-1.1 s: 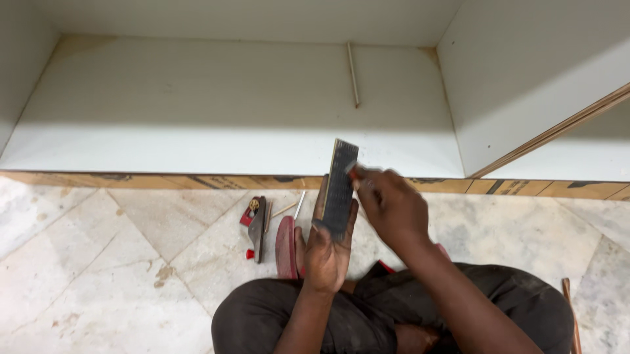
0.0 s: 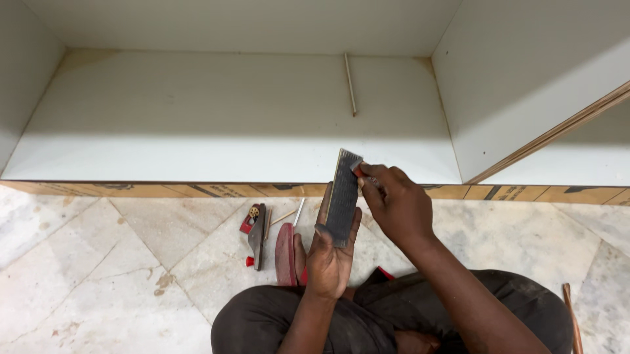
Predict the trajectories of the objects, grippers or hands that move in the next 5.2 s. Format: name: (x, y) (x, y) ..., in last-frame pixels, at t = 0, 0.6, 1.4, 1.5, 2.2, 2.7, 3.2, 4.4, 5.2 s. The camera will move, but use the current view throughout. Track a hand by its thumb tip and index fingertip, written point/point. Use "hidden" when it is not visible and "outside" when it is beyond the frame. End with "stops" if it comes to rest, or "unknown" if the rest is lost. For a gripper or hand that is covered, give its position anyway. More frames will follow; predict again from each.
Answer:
dark rectangular sharpening stone: (343, 197) (345, 186) (346, 193) (344, 190) (342, 189) (355, 201) (348, 167) (354, 164) (350, 168)
orange plane blade: (359, 173) (349, 200) (364, 173) (357, 191) (355, 198) (416, 179) (415, 196) (411, 210) (385, 209)
left hand: (317, 226)/(332, 194) (317, 218)/(338, 193) (320, 220)/(337, 190) (317, 215)/(339, 189) (317, 211)/(337, 185) (322, 203)/(342, 192) (335, 180)/(336, 166) (350, 185)/(344, 167) (352, 195)/(338, 173)
right hand: (361, 191)/(364, 183) (353, 220)/(352, 203) (366, 190)/(366, 180) (362, 197)/(362, 185) (358, 204)/(361, 194) (415, 181)/(418, 172) (418, 198)/(411, 196) (411, 195)/(396, 198) (380, 216)/(383, 199)

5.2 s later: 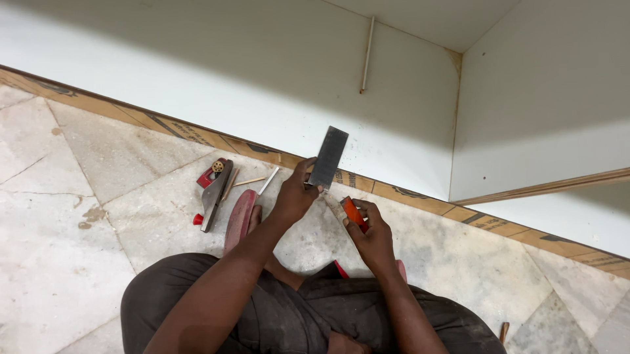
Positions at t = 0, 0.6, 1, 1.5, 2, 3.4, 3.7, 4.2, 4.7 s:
orange plane blade: (353, 214) (355, 184) (350, 172) (351, 167) (353, 154) (347, 148) (350, 139) (345, 139) (344, 143)
left hand: (322, 188)/(314, 158) (328, 187)/(316, 156) (328, 179)/(332, 150) (331, 181)/(331, 150) (330, 177)/(329, 146) stops
right hand: (346, 220)/(354, 202) (346, 192)/(357, 173) (347, 183)/(349, 164) (361, 179)/(348, 164) (363, 167)/(350, 153) (362, 163)/(341, 148) (361, 155)/(345, 141) stops

